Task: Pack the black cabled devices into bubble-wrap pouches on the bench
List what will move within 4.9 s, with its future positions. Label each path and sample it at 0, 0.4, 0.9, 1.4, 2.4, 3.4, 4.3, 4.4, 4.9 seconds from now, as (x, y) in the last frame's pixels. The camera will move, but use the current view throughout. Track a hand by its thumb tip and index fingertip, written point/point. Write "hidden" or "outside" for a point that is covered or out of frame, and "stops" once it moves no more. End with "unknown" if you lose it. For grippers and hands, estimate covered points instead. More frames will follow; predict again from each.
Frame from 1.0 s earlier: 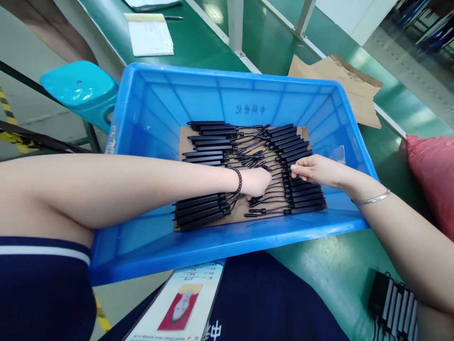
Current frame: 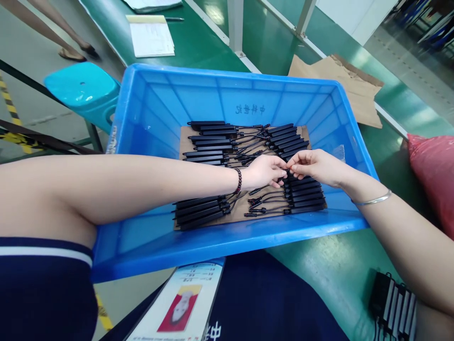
black device cable with plug: (285, 173) (287, 174) (288, 174) (288, 173) hidden (268, 188) stops
black device cable with plug: hidden hidden hidden hidden hidden (288, 166) (291, 166) (289, 168) (270, 182)
right hand: (291, 170)/(289, 169) (290, 172)/(291, 173) (289, 171)/(292, 174) (292, 168)/(291, 172) (296, 162)/(298, 165) (290, 164)/(292, 168) (295, 163)/(297, 167) (296, 160)/(298, 164) (300, 160)/(300, 163)

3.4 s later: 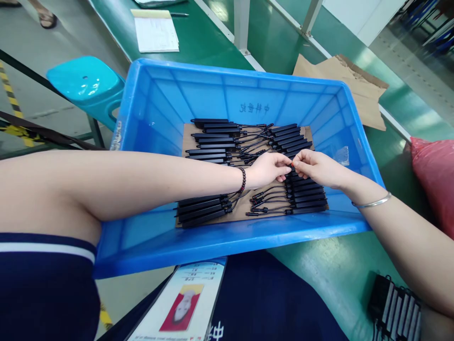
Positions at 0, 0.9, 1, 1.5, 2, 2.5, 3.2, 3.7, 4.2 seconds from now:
black device cable with plug: (291, 167) (294, 166) (292, 168) (273, 182) (271, 185) stops
black device cable with plug: hidden hidden hidden hidden hidden (279, 169) (293, 163) (295, 167) (287, 169)
left hand: (291, 171)/(294, 168) (291, 169)/(293, 167) (291, 168)/(292, 168) (269, 186)/(274, 189) (269, 183)/(265, 180) (273, 182)/(282, 169) (293, 166)/(295, 162) (293, 171)/(295, 170) (286, 167)/(289, 164)
right hand: (293, 165)/(295, 168) (298, 163)/(299, 167) (299, 160)/(301, 165) (303, 160)/(303, 163) (304, 162)/(303, 164) (303, 162)/(303, 165) (295, 160)/(297, 162) (298, 167)/(298, 169) (297, 179)/(295, 170)

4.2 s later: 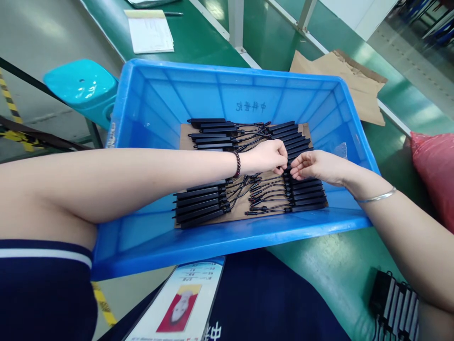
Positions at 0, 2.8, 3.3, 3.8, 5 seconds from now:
black device cable with plug: hidden hidden (294, 168) (275, 175) hidden

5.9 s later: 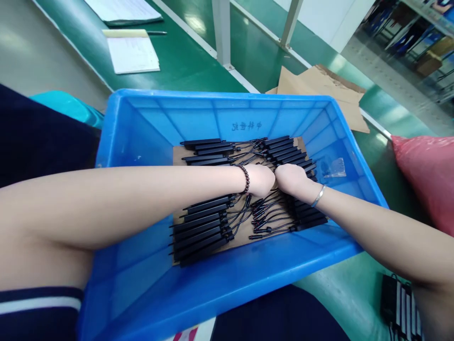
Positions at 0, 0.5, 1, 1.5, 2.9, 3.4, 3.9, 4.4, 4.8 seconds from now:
black device cable with plug: (275, 177) (275, 180) (292, 174) (293, 175) hidden hidden hidden hidden hidden
black device cable with plug: hidden hidden hidden hidden (293, 172) (292, 175) (290, 170) (268, 184) hidden
left hand: (261, 191)/(262, 190) (266, 193)/(265, 196) (294, 181)/(295, 179) (294, 180)/(294, 178) (292, 176)/(294, 175) (293, 175)/(292, 173) (290, 169)/(289, 168) (259, 185)/(265, 189) (260, 197)/(260, 192)
right hand: (280, 177)/(279, 177) (277, 185)/(280, 186) (300, 177)/(304, 179) (295, 177)/(299, 180) (296, 172)/(298, 175) (294, 181)/(304, 178) (299, 178)/(295, 170) (297, 165)/(296, 170) (292, 169)/(295, 174)

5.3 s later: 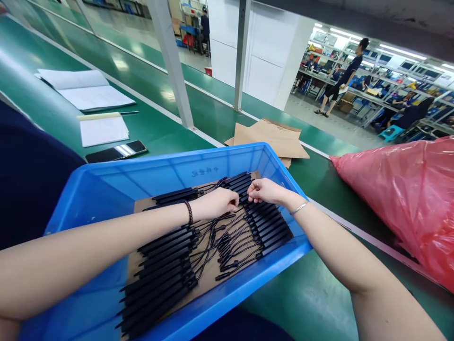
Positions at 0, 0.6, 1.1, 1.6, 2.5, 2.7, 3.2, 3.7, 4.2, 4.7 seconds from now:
black device cable with plug: (237, 206) (243, 196) (244, 198) (245, 200) hidden hidden hidden hidden hidden hidden
black device cable with plug: hidden hidden hidden hidden hidden (232, 200) (235, 198) (242, 190) stops
left hand: (234, 209)/(235, 210) (245, 199)/(243, 197) (247, 202)/(245, 200) (245, 198)/(244, 199) (228, 209)/(227, 210) (230, 208)/(228, 208) (227, 205)/(237, 198) (245, 195)/(242, 187) (245, 195)/(240, 192) (244, 196)/(240, 192)
right hand: (251, 196)/(249, 195) (246, 198)/(244, 196) (247, 201)/(247, 199) (248, 205)/(246, 200) (252, 203)/(241, 191) (256, 205)/(241, 191) (258, 208)/(242, 192) (242, 193)/(245, 197) (245, 190)/(239, 188) (243, 192)/(240, 192)

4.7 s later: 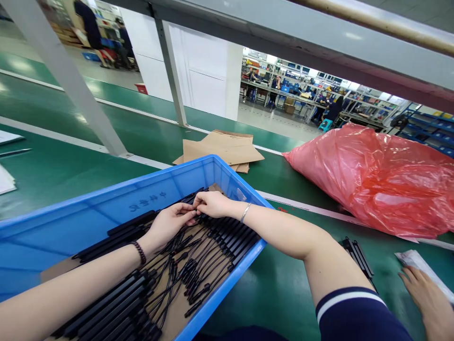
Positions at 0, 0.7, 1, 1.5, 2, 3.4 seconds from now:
black device cable with plug: (196, 209) (197, 214) (201, 217) (201, 215) (174, 230) hidden
left hand: (200, 211)/(196, 209) (202, 215)/(200, 216) (202, 221)/(200, 221) (201, 211)/(200, 213) (172, 243)/(171, 233) (173, 243)/(177, 242)
right hand: (200, 208)/(196, 208) (200, 215)/(203, 217) (205, 216)/(205, 220) (207, 217)/(206, 217) (204, 219)/(204, 220) (212, 224)/(207, 223)

